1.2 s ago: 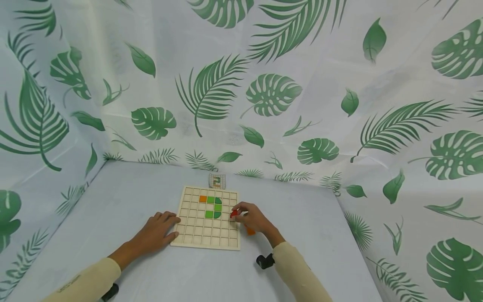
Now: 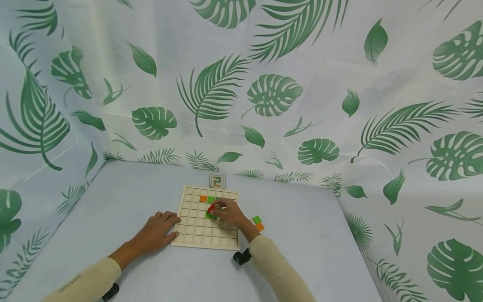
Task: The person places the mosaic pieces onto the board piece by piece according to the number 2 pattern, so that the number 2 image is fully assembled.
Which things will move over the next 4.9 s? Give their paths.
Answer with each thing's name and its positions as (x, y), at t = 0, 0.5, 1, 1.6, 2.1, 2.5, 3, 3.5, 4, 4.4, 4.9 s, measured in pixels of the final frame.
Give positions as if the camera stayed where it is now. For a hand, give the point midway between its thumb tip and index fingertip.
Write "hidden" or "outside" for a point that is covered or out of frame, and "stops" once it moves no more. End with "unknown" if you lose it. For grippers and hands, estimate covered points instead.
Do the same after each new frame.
red quarter-circle tile: (211, 209) (204, 211) stops
right hand: (219, 208) (212, 211) (209, 213) (209, 214) (209, 214) (208, 215) (210, 212) (234, 208) (260, 209) (264, 215) (264, 217)

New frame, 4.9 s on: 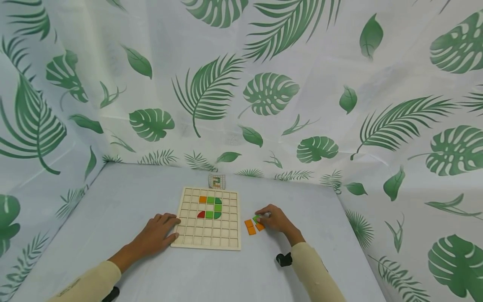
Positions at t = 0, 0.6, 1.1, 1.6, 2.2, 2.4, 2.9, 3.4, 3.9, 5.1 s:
green square tile: (257, 219) (257, 219) (259, 220) (260, 220) (260, 220) (259, 219) (260, 220) (256, 217) (244, 218) (214, 221)
right hand: (264, 216) (265, 217) (266, 218) (265, 220) (264, 219) (264, 219) (265, 219) (258, 217) (249, 219) (222, 221)

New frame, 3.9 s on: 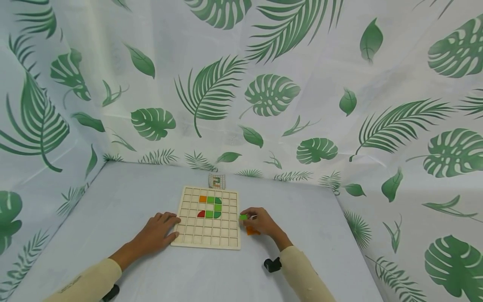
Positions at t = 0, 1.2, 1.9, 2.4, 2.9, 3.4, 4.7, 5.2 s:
green square tile: (244, 217) (214, 220) (204, 222) (201, 221) stops
right hand: (249, 218) (222, 221) (212, 222) (208, 223) (208, 223) (208, 222) (208, 221) (217, 219)

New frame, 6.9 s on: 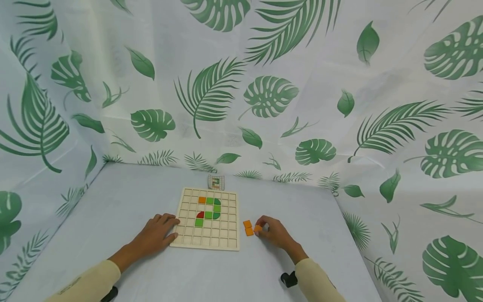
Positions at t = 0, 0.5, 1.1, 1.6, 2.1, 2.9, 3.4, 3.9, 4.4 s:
orange square tile: (258, 229) (255, 225) (242, 225) (223, 227) (213, 227) (200, 228) stops
right hand: (263, 228) (259, 224) (245, 225) (228, 228) (219, 228) (206, 229) stops

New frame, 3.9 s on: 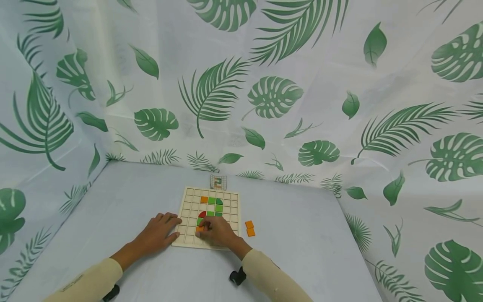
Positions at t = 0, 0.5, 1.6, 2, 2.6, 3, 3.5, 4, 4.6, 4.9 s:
orange square tile: (249, 224) (249, 224) (249, 224) (249, 224) (250, 225) (250, 224) (251, 225) (253, 222) (243, 224) (238, 225)
right hand: (207, 230) (207, 230) (249, 220) (258, 222) (257, 223) (259, 224) (257, 224) (256, 222) (248, 224) (244, 225)

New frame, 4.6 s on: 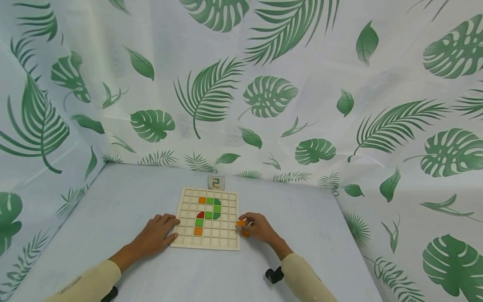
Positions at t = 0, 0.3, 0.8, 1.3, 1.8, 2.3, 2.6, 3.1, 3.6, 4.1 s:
orange square tile: (241, 223) (236, 224) (229, 225) (221, 227) (213, 230) (209, 231) stops
right hand: (246, 223) (242, 224) (236, 226) (229, 227) (220, 231) (216, 231) stops

